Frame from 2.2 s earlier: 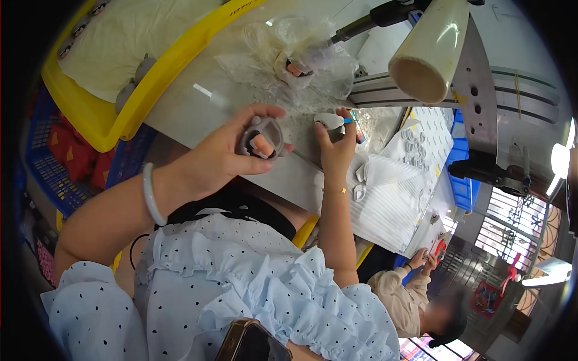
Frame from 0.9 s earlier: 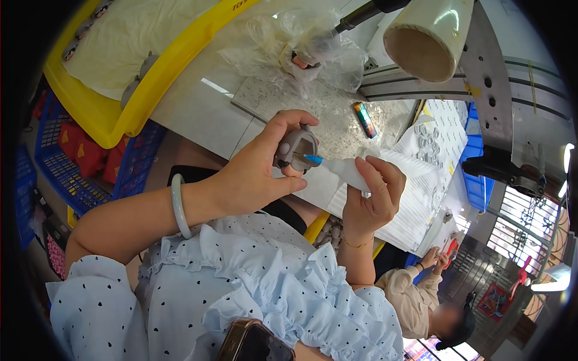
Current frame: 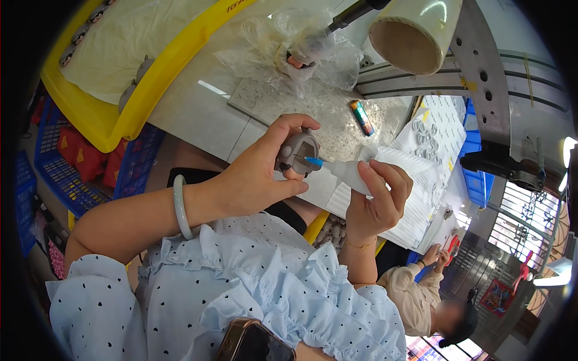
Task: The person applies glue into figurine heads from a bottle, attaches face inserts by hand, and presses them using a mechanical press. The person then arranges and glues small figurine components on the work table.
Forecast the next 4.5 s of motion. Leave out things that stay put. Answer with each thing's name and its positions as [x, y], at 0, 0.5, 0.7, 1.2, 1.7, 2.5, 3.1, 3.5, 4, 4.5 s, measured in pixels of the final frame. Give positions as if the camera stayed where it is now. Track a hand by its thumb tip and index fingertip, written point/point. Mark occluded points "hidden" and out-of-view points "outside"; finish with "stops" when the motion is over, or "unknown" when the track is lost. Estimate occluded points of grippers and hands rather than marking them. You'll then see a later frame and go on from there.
grey figurine: [298, 154] [298, 158] [299, 161] [301, 166] [299, 160] [284, 141] [304, 162] [299, 157] [290, 155] [269, 154]
white figurine insert: hidden hidden hidden hidden hidden hidden [423, 141] [364, 154] [342, 153] [281, 156]
white glue bottle with blue nozzle: [350, 174] [354, 174] [356, 174] [359, 174] [360, 177] [337, 122] stops
left hand: [302, 189]/[314, 126] [302, 189]/[314, 129] [302, 192]/[315, 132] [303, 195]/[317, 137] [300, 188]/[313, 133] [287, 166]/[283, 121] [302, 190]/[305, 136] [299, 183]/[302, 132] [292, 180]/[298, 132] [282, 179]/[287, 131]

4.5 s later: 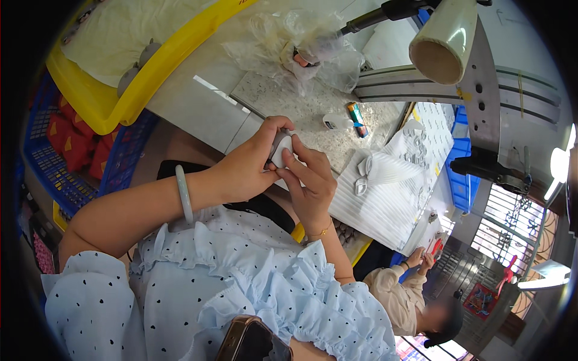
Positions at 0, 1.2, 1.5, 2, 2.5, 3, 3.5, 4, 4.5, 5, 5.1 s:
grey figurine: [277, 147] [233, 91] [250, 69] [308, 42] [303, 53] [305, 58] stops
grey figurine: [304, 59] [311, 51] [315, 55] [321, 127] [315, 158] [311, 188] [318, 207] [319, 268] hidden hidden hidden
white figurine insert: [283, 152] [241, 89] [258, 68] [314, 46] [308, 52] [297, 48] [297, 48] hidden hidden hidden hidden
left hand: [281, 175]/[291, 127] [252, 111]/[249, 75] [271, 89]/[260, 50] [315, 62]/[313, 31] [305, 68]/[304, 49] outside [438, 90]/[475, 111] [249, 171]/[276, 176] [252, 168]/[278, 167] [218, 56]/[250, 42] [163, 10]/outside
right hand: [280, 171]/[284, 153] [304, 68]/[321, 55] [298, 61]/[323, 45] [314, 132]/[342, 110] [306, 168]/[332, 140] [323, 197]/[318, 163] [336, 213]/[318, 178] [327, 270]/[326, 264] [337, 243]/[343, 245] [336, 232]/[343, 227] [330, 223]/[334, 216]

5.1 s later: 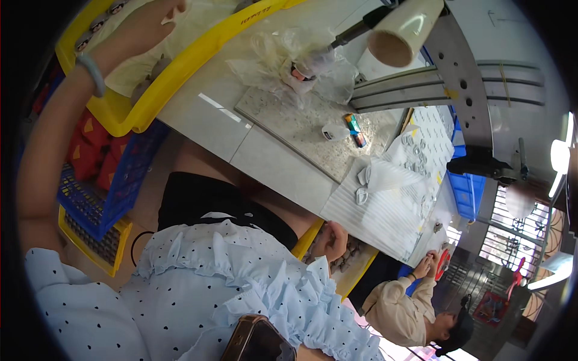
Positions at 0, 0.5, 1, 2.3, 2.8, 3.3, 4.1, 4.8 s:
grey figurine: [161, 67] [167, 64] [281, 131] [286, 145] [287, 145] [286, 146] [286, 148] [287, 151]
white glue bottle with blue nozzle: [334, 133] [334, 133] [326, 162] [323, 160] [323, 154] [324, 153] [340, 134] [335, 133]
left hand: [176, 27]/[193, 6] [156, 81]/[175, 55] [281, 156]/[292, 111] [287, 169]/[298, 136] [286, 170]/[299, 137] [286, 170]/[298, 137] [284, 169]/[298, 135] [285, 170]/[303, 142]
right hand: [332, 233]/[336, 225] [344, 148]/[363, 137] [316, 166]/[326, 150] [328, 174]/[326, 156] [333, 172]/[332, 152] [333, 173]/[332, 152] [331, 142]/[344, 130] [409, 140]/[416, 139]

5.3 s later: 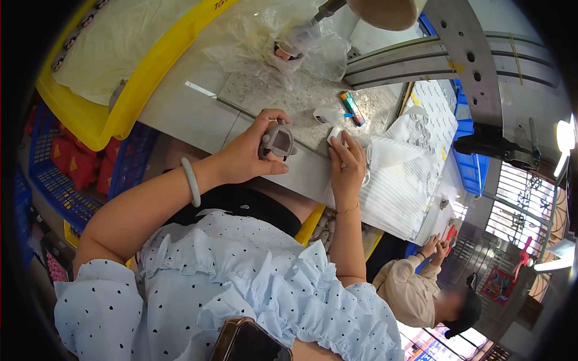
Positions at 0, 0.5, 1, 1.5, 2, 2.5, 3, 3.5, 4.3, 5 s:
grey figurine: [286, 52] [286, 52] [286, 52] [286, 52] [286, 52] [286, 52] [300, 56] [311, 111] [320, 188] [329, 215]
grey figurine: [277, 143] [272, 150] [240, 122] [227, 114] [225, 86] [236, 93] [230, 51] [288, 47] [306, 57] [327, 76]
white figurine insert: hidden hidden hidden hidden hidden [305, 57] [306, 56] [326, 114] [328, 178] [330, 208]
white figurine insert: [335, 136] [283, 150] [251, 122] [238, 114] [246, 88] [254, 95] [250, 49] [299, 50] [303, 55] [335, 70]
press lever with cream pipe handle: [387, 12] [387, 12] [387, 12] outside [482, 40] hidden hidden hidden hidden hidden
left hand: [282, 171]/[288, 122] [281, 171]/[285, 128] [266, 128]/[265, 103] [248, 107]/[255, 101] [251, 84]/[257, 70] [269, 95]/[271, 78] [268, 72]/[250, 34] [304, 65]/[300, 31] [287, 62]/[293, 41] unknown
right hand: [333, 147]/[335, 140] [286, 170]/[291, 148] [271, 146]/[274, 114] outside [442, 11]/[483, 0] unknown

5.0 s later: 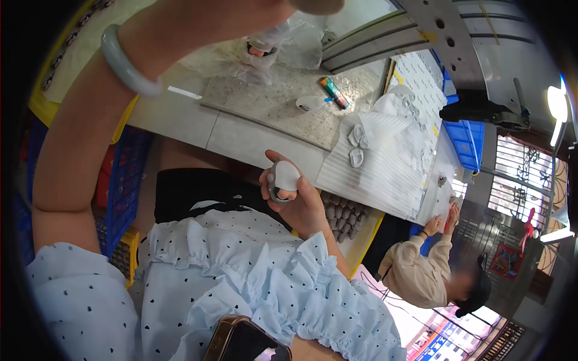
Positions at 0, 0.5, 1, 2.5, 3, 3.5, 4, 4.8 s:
grey figurine: [283, 181] [339, 223] [338, 239] hidden hidden hidden hidden hidden
white figurine insert: [286, 175] [340, 221] hidden hidden hidden hidden hidden hidden
colourful lighter: [334, 93] [334, 93] [334, 93] [334, 93] [334, 93] [334, 93] [311, 78] [319, 99]
smartphone: [247, 341] [247, 341] [244, 337] hidden [87, 327] [83, 281] [93, 269] [91, 270]
right hand: [302, 176]/[267, 151] [347, 226]/[339, 218] [334, 233]/[342, 237] outside/[95, 297] [246, 150]/[242, 133] [242, 146]/[238, 135] [320, 87]/[325, 75] [322, 98]/[319, 109]

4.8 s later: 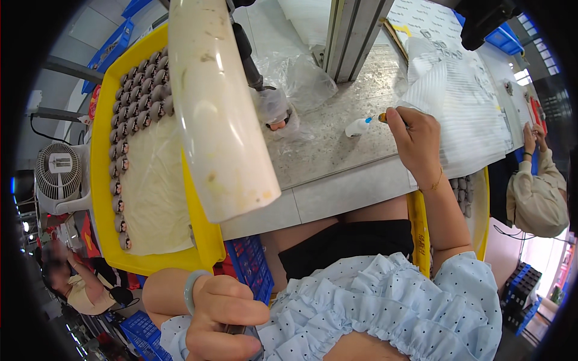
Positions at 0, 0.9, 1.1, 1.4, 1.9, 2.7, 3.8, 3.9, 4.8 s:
colourful lighter: [386, 117] [383, 115] [383, 115] [378, 95] [379, 104] stops
smartphone: [244, 336] [244, 335] [244, 334] [244, 335] [244, 333] [243, 333] [253, 324] stops
left hand: outside outside outside outside outside [290, 360]/outside [230, 356]/[248, 333] [231, 356]/[247, 334] outside/[255, 338]
right hand: [387, 110]/[391, 120] [385, 107]/[398, 128] [388, 106]/[390, 117] [382, 101]/[382, 97] [361, 136]/[361, 116] [383, 122]/[393, 102] [412, 351]/outside [407, 358]/outside [412, 100]/[410, 82]

